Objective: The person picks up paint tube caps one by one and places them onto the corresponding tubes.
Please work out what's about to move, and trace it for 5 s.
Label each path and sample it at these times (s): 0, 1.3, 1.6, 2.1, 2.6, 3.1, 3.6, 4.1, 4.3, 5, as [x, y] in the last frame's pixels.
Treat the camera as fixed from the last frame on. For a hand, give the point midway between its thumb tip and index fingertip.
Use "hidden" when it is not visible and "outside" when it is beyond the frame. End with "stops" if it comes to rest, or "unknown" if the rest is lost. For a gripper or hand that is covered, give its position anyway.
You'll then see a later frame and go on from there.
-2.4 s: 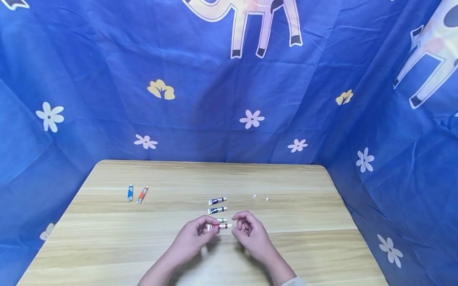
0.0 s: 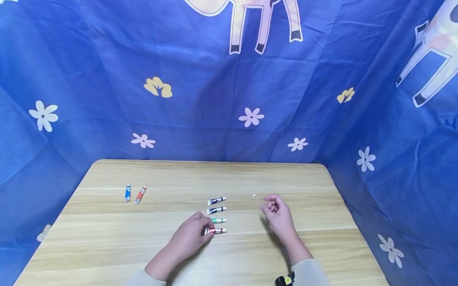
orange paint tube: [141, 195] [141, 195] [141, 195] [141, 195] [141, 194] [146, 197] [145, 200] [161, 201] [169, 203] [197, 215]
small white cap: hidden [266, 199] [268, 196] [274, 202] [269, 217] [267, 220] [265, 219] [255, 218] [251, 219] [238, 220]
left hand: [201, 235] [172, 222] [151, 213] [124, 202] [127, 198] [127, 202] [128, 202] [145, 205] [154, 207] [182, 219]
right hand: [251, 205] [254, 200] [256, 198] [263, 203] [256, 219] [255, 223] [252, 221] [242, 220] [238, 221] [226, 223]

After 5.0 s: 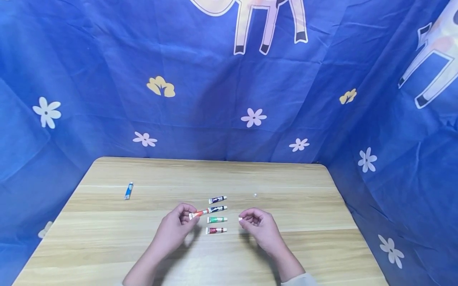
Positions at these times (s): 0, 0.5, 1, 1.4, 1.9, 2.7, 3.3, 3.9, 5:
orange paint tube: [200, 214] [214, 223] [216, 225] [217, 227] [216, 224] [218, 224] [220, 229] [217, 233] [218, 244]
small white cap: [240, 219] [229, 222] [228, 222] [229, 225] [228, 223] [230, 223] [230, 227] [227, 232] [228, 242]
left hand: [184, 218] [200, 227] [202, 229] [203, 231] [201, 228] [203, 228] [206, 233] [202, 240] [197, 241]
right hand: [228, 222] [217, 223] [215, 224] [215, 228] [216, 224] [217, 224] [217, 228] [222, 225] [248, 197]

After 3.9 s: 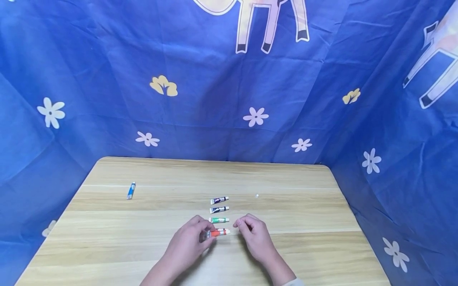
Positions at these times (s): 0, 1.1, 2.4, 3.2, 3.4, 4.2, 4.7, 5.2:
orange paint tube: [218, 233] [219, 244] stops
light blue paint tube: [132, 191] [132, 191] [132, 191] [132, 190] [132, 190] [138, 192] [155, 199] [188, 215]
small white cap: [228, 232] [229, 242] stops
small white cap: [258, 195] [258, 195] hidden [259, 202] [257, 211] [258, 221] [258, 215] [247, 218]
left hand: [203, 239] [198, 241] [118, 202] [115, 193] [114, 194] [123, 196] [140, 203] [173, 219]
right hand: [223, 225] [250, 198] [248, 193] [246, 205] [244, 214] [245, 224] [245, 218] [234, 221]

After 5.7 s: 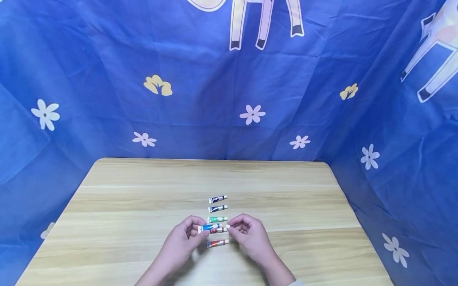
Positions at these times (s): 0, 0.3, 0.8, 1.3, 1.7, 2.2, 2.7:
light blue paint tube: [210, 227] [213, 231] [213, 231] [214, 230] [216, 231] [217, 233] [216, 238]
small white cap: [228, 226] [226, 229] [226, 230] [226, 229] [228, 230] [229, 231] [228, 236]
left hand: [195, 232] [199, 236] [199, 236] [200, 234] [202, 236] [204, 240] [202, 244]

